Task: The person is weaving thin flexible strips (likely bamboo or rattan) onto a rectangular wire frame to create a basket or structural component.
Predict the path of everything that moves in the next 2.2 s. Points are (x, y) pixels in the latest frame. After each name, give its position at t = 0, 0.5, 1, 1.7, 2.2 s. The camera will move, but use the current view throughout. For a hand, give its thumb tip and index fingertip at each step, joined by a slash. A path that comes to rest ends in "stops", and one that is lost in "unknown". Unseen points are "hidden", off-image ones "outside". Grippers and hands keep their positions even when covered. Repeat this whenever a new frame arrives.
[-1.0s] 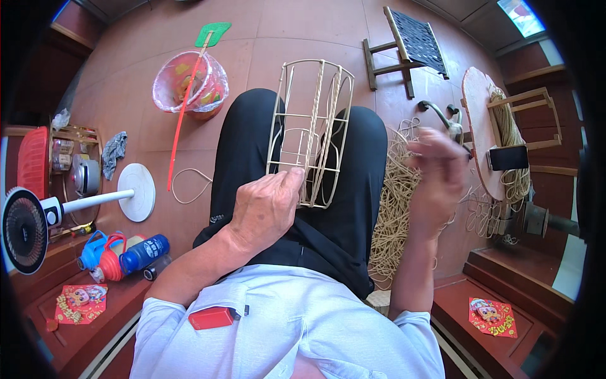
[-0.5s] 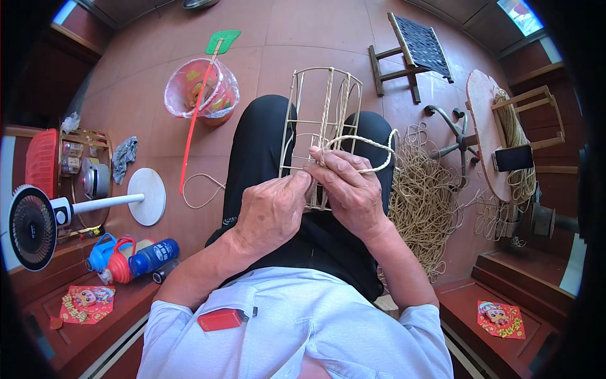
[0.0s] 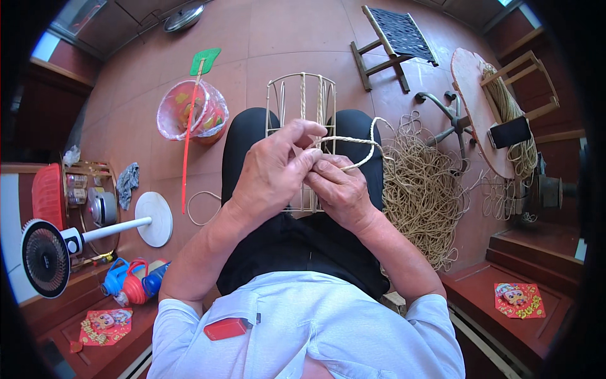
tan weaving strand: (352, 140) (223, 167) (248, 173) (266, 169) (233, 172)
left hand: (314, 154)/(313, 135) (99, 153)/(103, 149) (108, 194)/(103, 191) (239, 144)/(239, 133) (140, 162)/(141, 172)

